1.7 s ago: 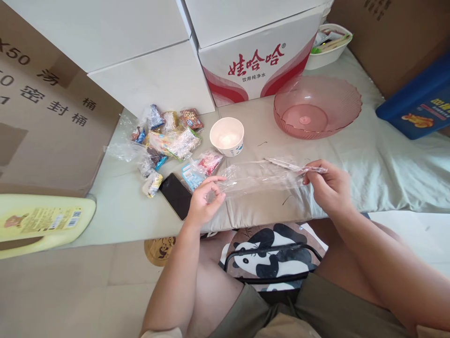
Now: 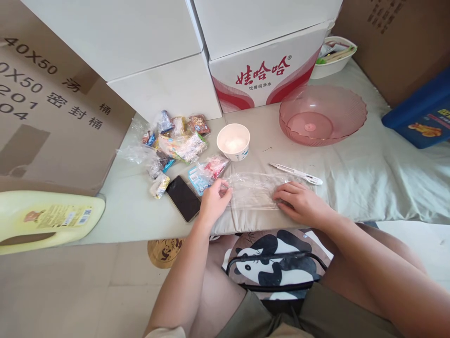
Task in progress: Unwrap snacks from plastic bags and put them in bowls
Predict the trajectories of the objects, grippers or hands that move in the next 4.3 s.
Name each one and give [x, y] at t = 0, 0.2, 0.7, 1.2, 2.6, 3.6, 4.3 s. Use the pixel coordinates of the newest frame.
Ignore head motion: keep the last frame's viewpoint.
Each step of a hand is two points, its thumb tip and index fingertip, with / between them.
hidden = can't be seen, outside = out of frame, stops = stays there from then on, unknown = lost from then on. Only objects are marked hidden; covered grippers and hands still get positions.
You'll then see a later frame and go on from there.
clear plastic bag: [255, 192] [254, 191] [253, 191] [254, 196] [269, 193] [267, 195] [265, 191]
left hand: [230, 190]/[229, 188] [230, 190]/[229, 189] [231, 190]/[232, 186] [232, 191]/[235, 185] [259, 188]/[255, 187] [261, 198]/[260, 196] [256, 188]/[253, 185]
right hand: [280, 200]/[274, 200] [279, 201]/[273, 201] [279, 201]/[273, 202] [282, 200]/[275, 204] [267, 188]/[271, 191] [266, 194]/[274, 200] [270, 186]/[267, 181]

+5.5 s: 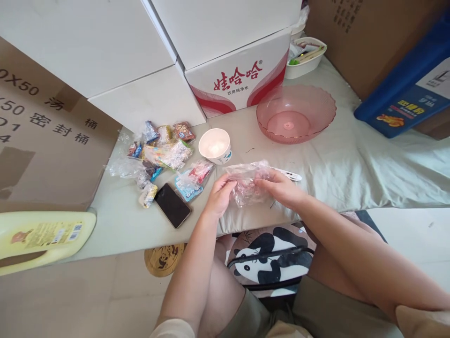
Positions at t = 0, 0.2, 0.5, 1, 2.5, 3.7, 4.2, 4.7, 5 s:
clear plastic bag: [247, 183] [253, 184] [258, 191] [247, 172] [217, 141] hidden hidden hidden hidden
clear plastic bag: [198, 175] [198, 175] [198, 175] [198, 175] [198, 175] [201, 172] [195, 163] [192, 167] [194, 167]
red and pink snack packets: [201, 172] [201, 172] [201, 172] [201, 172] [201, 172] [204, 170] [197, 162] stops
left hand: [239, 183]/[239, 179] [240, 181]/[239, 178] [230, 178]/[230, 185] [228, 175]/[222, 174] [212, 137]/[215, 135] [206, 175]/[199, 159] [198, 170]/[193, 153] [199, 170]/[188, 160] [199, 170]/[189, 160]
right hand: [254, 182]/[255, 183] [260, 178]/[259, 175] [271, 170]/[264, 178] [265, 176]/[262, 164] [260, 165]/[259, 171] [247, 170]/[247, 176] stops

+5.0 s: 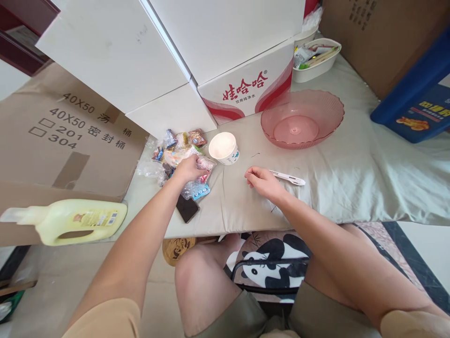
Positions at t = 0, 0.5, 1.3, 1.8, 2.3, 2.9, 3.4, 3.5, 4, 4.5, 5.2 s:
white utility knife: [284, 177] [284, 177] [284, 177] [284, 177] [284, 177] [284, 177] [284, 177] [284, 177] [279, 175] [254, 178] [251, 184]
clear plastic bag: [203, 169] [205, 166] [239, 199] [238, 188] [247, 186] [239, 193] [244, 179] [246, 179] [234, 182] [229, 181] [214, 177]
red and pink snack packets: [205, 167] [206, 164] [239, 191] [240, 182] [248, 177] [236, 184] [243, 176] [246, 177] [236, 183] [230, 182] [215, 177]
left hand: [207, 172]/[199, 163] [208, 170]/[203, 162] [235, 184]/[246, 182] [235, 173]/[245, 174] [244, 182]/[247, 175] [234, 175]/[241, 175] [250, 185]/[246, 172] [251, 190]/[249, 172] [239, 181]/[231, 172] [233, 178]/[226, 174] [215, 174]/[211, 169]
right hand: [246, 176]/[247, 180] [246, 177]/[247, 181] [249, 177]/[249, 179] [245, 185]/[246, 177] [248, 184]/[251, 169] [256, 197]/[243, 184] [255, 188]/[258, 185] [257, 186]/[259, 183] [284, 178]/[283, 171] [262, 183]/[262, 192] [259, 184]/[265, 198]

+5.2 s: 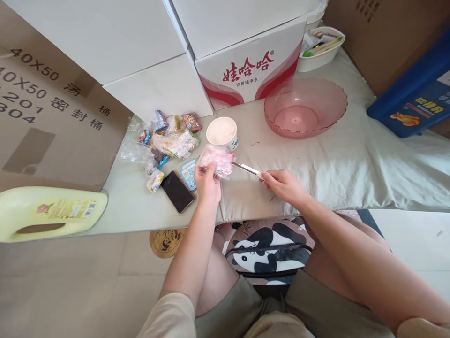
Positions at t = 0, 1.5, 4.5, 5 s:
white utility knife: [253, 172] [291, 153] stops
clear plastic bag: [217, 161] [246, 178] [252, 185] [252, 188]
red and pink snack packets: [218, 162] [246, 177] hidden hidden
left hand: [216, 159]/[210, 155] [227, 179]/[226, 172] [230, 162]/[228, 166] [230, 162]/[228, 166]
right hand: [262, 172]/[265, 187] [275, 173]/[265, 168] unknown

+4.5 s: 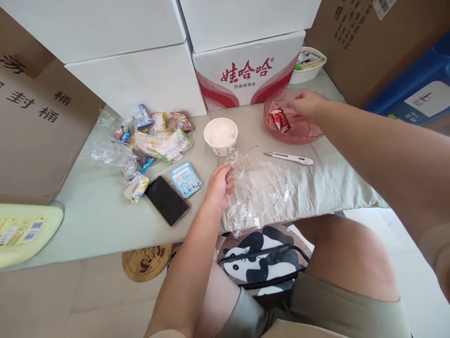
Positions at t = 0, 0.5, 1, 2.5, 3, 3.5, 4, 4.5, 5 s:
clear plastic bag: [259, 191] [259, 193] [236, 199] [262, 194] [267, 186] [263, 185] [257, 186] [259, 191] [263, 208]
left hand: [234, 166]/[232, 170] [234, 166]/[232, 170] [228, 173]/[222, 173] [228, 213]/[231, 213] [234, 198]/[226, 192] [220, 175]/[216, 182] [218, 181]/[213, 186] [222, 196]/[223, 185] [240, 198]/[233, 194]

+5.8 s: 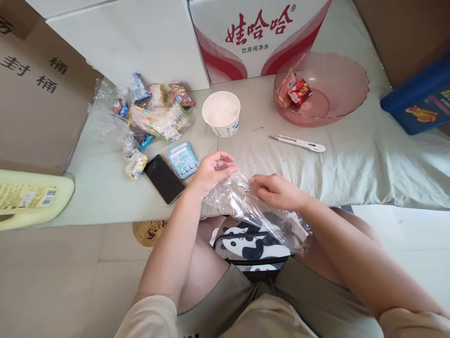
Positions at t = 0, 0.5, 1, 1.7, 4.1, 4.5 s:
clear plastic bag: [257, 207] [254, 183] [253, 171] [251, 182] [225, 111] hidden
left hand: [237, 169]/[230, 160] [248, 168]/[243, 163] [248, 169]/[247, 165] [237, 172]/[231, 151] [236, 104]/[234, 102] [198, 173]/[192, 148]
right hand: [262, 191]/[252, 194] [259, 170]/[259, 161] [259, 168]/[257, 160] [263, 168]/[268, 146] [271, 160]/[266, 165] [266, 171]/[262, 172]

